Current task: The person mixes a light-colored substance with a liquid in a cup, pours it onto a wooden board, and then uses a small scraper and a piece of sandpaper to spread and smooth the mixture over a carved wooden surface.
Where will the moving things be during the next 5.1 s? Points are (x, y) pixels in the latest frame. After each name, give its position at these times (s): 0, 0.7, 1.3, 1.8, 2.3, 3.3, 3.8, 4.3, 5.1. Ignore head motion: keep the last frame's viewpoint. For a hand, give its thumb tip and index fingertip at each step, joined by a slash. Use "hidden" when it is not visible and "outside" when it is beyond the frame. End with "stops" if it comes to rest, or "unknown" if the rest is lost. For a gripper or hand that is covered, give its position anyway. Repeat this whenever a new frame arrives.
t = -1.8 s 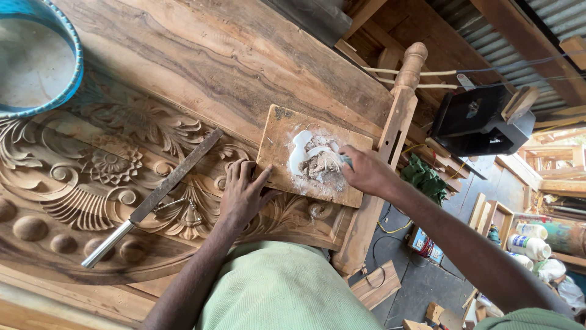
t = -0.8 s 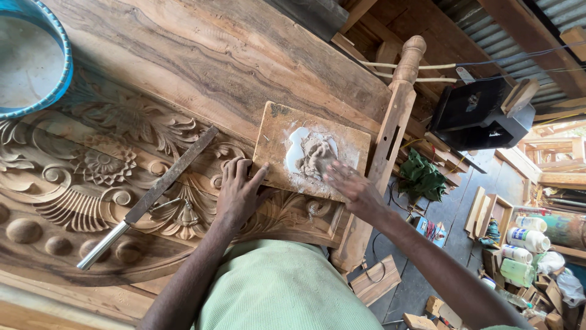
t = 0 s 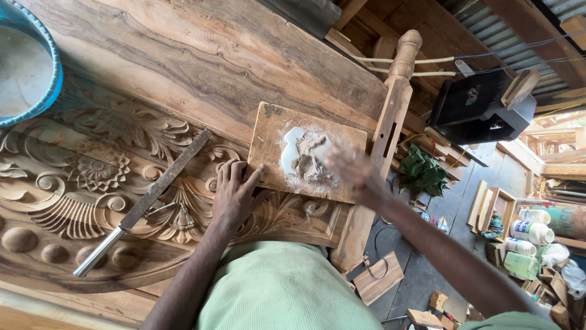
small blue scraper: (331, 156) (336, 188) (329, 161) (292, 164) (329, 153) (333, 171) (334, 159) (335, 183) (320, 174)
right hand: (342, 172)/(324, 167) (340, 194)/(333, 190) (340, 168)/(326, 164) (310, 174)/(303, 180) (342, 157)/(333, 161) (335, 170)/(329, 164) (339, 170)/(328, 158) (345, 197)/(327, 187) (331, 178)/(314, 180)

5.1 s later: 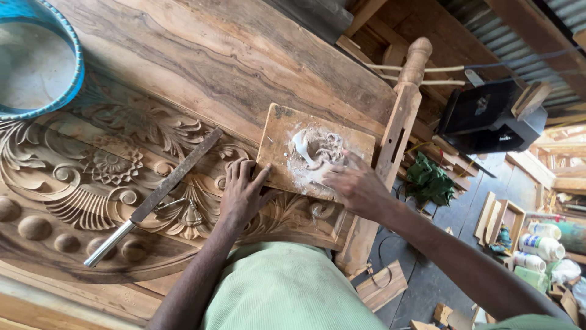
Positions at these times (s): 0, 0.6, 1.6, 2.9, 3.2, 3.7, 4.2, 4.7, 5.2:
small blue scraper: (328, 174) (340, 149) (344, 159) (301, 145) (319, 168) (309, 144) (322, 136) (335, 138) (345, 161)
right hand: (339, 179)/(322, 181) (358, 152)/(339, 152) (345, 165)/(339, 155) (316, 141)/(299, 142) (331, 173)/(318, 175) (318, 140)/(313, 146) (338, 139)/(319, 138) (359, 147)/(335, 140) (344, 163)/(341, 154)

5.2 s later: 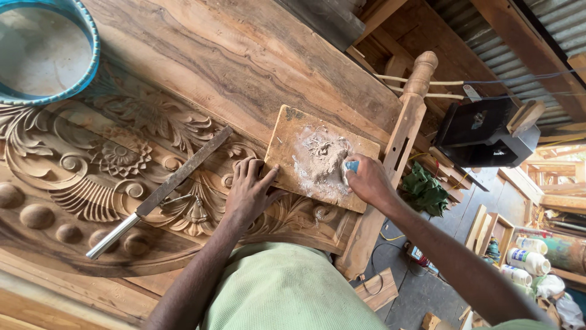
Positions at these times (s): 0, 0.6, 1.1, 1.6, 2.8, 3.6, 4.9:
small blue scraper: (351, 168) (336, 161) (335, 168) (345, 194) (341, 152) (351, 148) (351, 174)
right hand: (350, 170)/(346, 161) (349, 174)/(338, 167) (357, 184)/(337, 179) (365, 217)/(345, 202) (358, 162)/(345, 165) (363, 153)/(347, 144) (352, 183)/(349, 161)

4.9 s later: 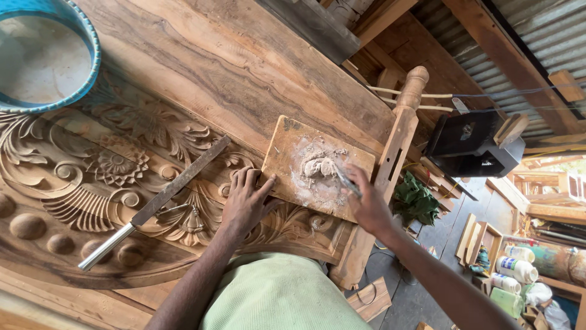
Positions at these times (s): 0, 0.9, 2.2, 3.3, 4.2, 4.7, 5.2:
small blue scraper: (348, 182) (322, 159) (336, 162) (326, 181) (328, 202) (328, 176) (329, 196)
right hand: (349, 192)/(346, 170) (339, 164)/(317, 159) (361, 176)/(335, 168) (333, 195)/(319, 185) (337, 205)/(323, 192) (342, 187)/(324, 182) (337, 203)/(323, 198)

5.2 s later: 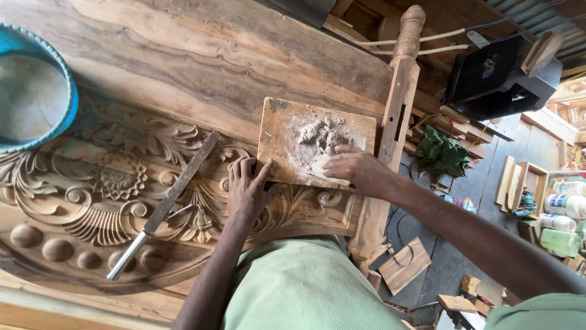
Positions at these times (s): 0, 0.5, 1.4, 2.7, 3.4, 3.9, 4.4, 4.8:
small blue scraper: (330, 171) (348, 138) (370, 126) (351, 142) (341, 137) (344, 141) (343, 165) (341, 153)
right hand: (340, 176)/(324, 174) (358, 142)/(339, 137) (371, 121)/(371, 119) (370, 151)/(349, 147) (358, 144)/(343, 141) (352, 147)/(333, 138) (338, 164)/(340, 166) (337, 147)/(337, 142)

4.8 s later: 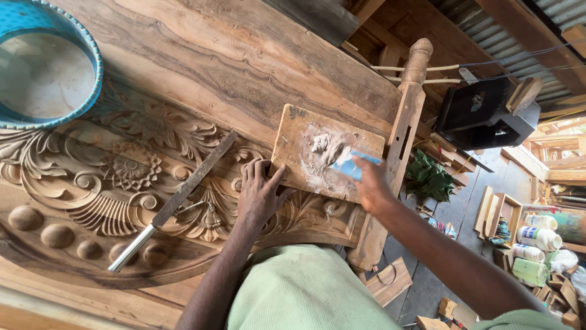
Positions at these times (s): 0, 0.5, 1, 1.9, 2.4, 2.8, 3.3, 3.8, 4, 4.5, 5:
small blue scraper: (353, 164) (339, 169) (334, 143) (334, 156) (346, 142) (338, 183) (313, 140) (341, 191) (335, 156) (343, 175) (353, 147)
right hand: (351, 157)/(351, 153) (351, 191)/(333, 176) (361, 156)/(330, 148) (353, 166)/(327, 167) (355, 155)/(344, 141) (339, 208)/(328, 189) (334, 147)/(310, 136) (358, 191)/(334, 189) (351, 160)/(329, 157) (368, 176)/(341, 174) (352, 148)/(342, 133)

